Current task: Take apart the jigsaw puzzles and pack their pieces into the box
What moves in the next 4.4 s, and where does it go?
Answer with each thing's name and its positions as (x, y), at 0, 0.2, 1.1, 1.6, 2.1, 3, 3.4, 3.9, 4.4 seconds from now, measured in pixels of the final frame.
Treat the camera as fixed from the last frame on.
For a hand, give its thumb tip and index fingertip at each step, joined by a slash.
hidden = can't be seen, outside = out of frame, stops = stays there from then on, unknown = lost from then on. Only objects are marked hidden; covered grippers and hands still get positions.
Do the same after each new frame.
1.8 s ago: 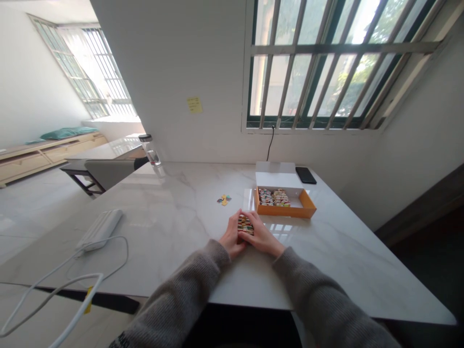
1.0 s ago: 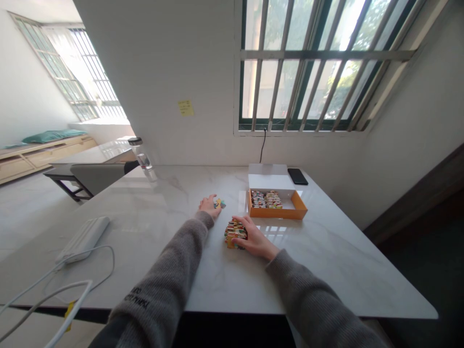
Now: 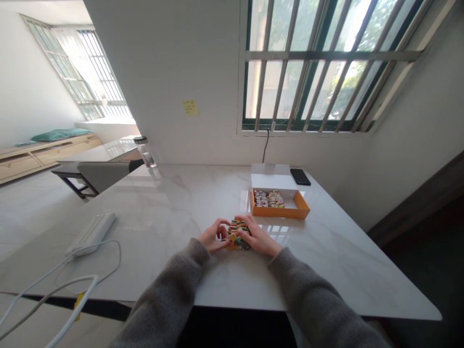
orange puzzle box: (279, 203) (279, 203) (279, 203) (279, 203) (280, 202) (251, 222) stops
stack of green-backed puzzle pieces: (238, 233) (238, 233) (242, 230) (257, 230) (266, 233) (266, 217) stops
left hand: (230, 243)/(229, 227) (231, 242)/(231, 227) (241, 247)/(238, 216) (236, 239)/(243, 217) (256, 209)/(256, 208) (222, 234)/(221, 235) (221, 234)/(221, 235) (221, 234)/(222, 231) (225, 231)/(219, 210)
right hand: (239, 231)/(235, 219) (237, 229)/(234, 220) (238, 242)/(235, 216) (255, 242)/(252, 211) (267, 241)/(265, 216) (265, 226)/(257, 203) (268, 230)/(258, 210) (267, 214)/(261, 210) (277, 190)/(271, 186)

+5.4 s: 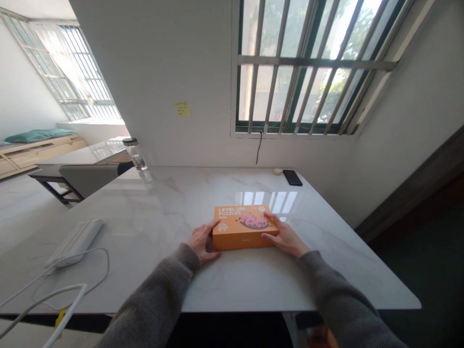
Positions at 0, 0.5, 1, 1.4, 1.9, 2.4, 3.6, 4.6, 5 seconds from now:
orange puzzle box: (244, 227) (243, 225) (230, 224) (230, 224) (229, 220) (232, 213) (234, 198) stops
left hand: (216, 252)/(219, 220) (220, 238)/(218, 221) (218, 238)/(213, 217) (218, 238)/(213, 217) (214, 227)/(210, 211) (208, 207)/(208, 205) (213, 208)/(215, 198) (237, 259)/(242, 232) (237, 261)/(243, 234)
right hand: (263, 235)/(264, 214) (264, 220)/(262, 209) (244, 230)/(234, 215) (244, 229)/(233, 215) (249, 219)/(241, 205) (253, 204)/(253, 202) (255, 209)/(251, 196) (236, 256)/(229, 237) (235, 258)/(228, 239)

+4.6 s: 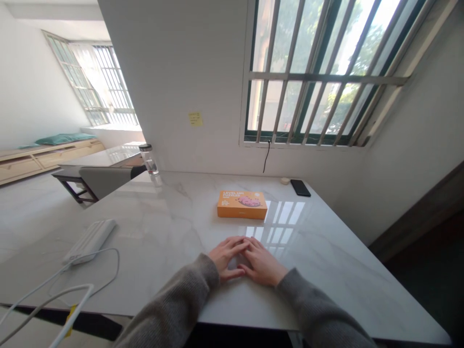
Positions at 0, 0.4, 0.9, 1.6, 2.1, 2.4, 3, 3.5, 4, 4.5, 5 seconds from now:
orange puzzle box: (241, 205) (241, 205) (241, 205) (241, 205) (242, 205) (242, 212) (240, 229) stops
left hand: (243, 269)/(249, 241) (243, 272)/(250, 243) (243, 271)/(250, 243) (212, 217)/(211, 209) (221, 219)/(220, 209) (219, 231)/(218, 219) (211, 257)/(209, 239) (210, 261)/(208, 246) (207, 242)/(206, 230) (217, 215)/(216, 200) (216, 218)/(217, 209)
right hand: (242, 266)/(235, 245) (241, 268)/(234, 247) (241, 268)/(234, 247) (272, 220)/(269, 212) (266, 219)/(263, 216) (268, 229)/(263, 226) (273, 257)/(269, 245) (274, 256)/(272, 253) (280, 247)/(276, 252) (273, 223)/(267, 216) (266, 218)/(262, 212)

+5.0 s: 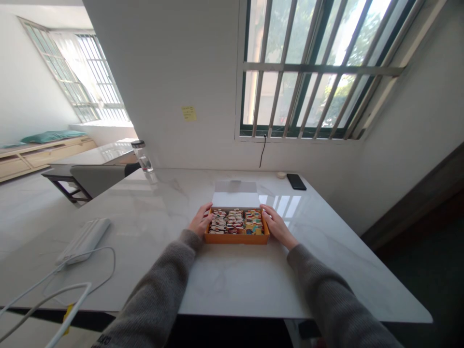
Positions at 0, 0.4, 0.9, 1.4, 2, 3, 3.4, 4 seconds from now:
orange puzzle box: (236, 224) (237, 225) (239, 227) (239, 221) (243, 217) (242, 213) (246, 215) (241, 212)
left hand: (212, 214)/(213, 205) (214, 214)/(216, 206) (203, 211)/(202, 206) (229, 221)/(225, 207) (229, 214)/(227, 207) (226, 212)/(223, 206) (230, 211)/(233, 207) (231, 216)/(231, 203)
right hand: (262, 212)/(258, 206) (261, 205)/(261, 205) (269, 210)/(268, 217) (262, 223)/(263, 220) (265, 216)/(262, 211) (252, 206)/(247, 201) (255, 207)/(249, 202) (236, 210)/(232, 208)

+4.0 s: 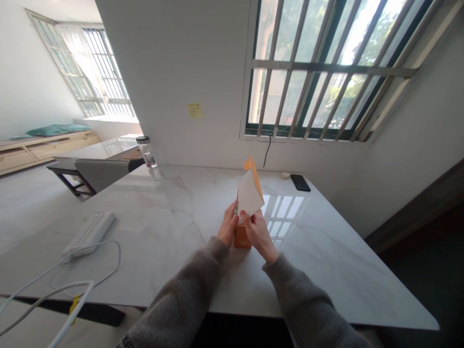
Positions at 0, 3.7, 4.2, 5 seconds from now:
orange puzzle box: (246, 211) (263, 196) (264, 196) (250, 203)
left hand: (236, 215)/(235, 201) (245, 228)/(236, 207) (246, 221)/(250, 207) (231, 221)/(220, 204)
right hand: (242, 210)/(237, 207) (273, 192)/(278, 186) (280, 193)/(265, 190) (263, 206)/(262, 201)

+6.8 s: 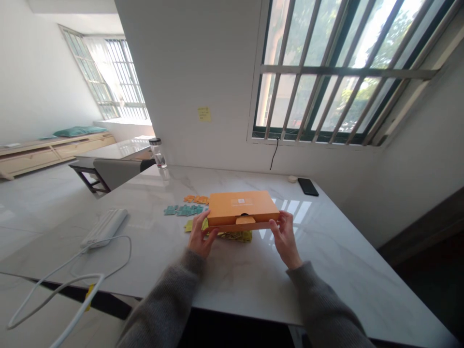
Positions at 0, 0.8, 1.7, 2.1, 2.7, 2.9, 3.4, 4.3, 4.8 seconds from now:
orange puzzle box: (243, 210) (242, 209) (245, 205) (252, 204) (245, 235) stops
left hand: (216, 228)/(210, 211) (217, 229)/(212, 217) (222, 226)/(216, 222) (231, 230)/(224, 225) (242, 264)/(247, 236) (243, 265)/(247, 237) (242, 263)/(247, 237) stops
right hand: (272, 220)/(278, 212) (267, 224)/(269, 215) (266, 215)/(283, 207) (260, 216)/(267, 209) (259, 226)/(260, 211) (259, 225)/(258, 212) (262, 227)/(260, 215) (264, 237)/(257, 228) (265, 238)/(257, 230)

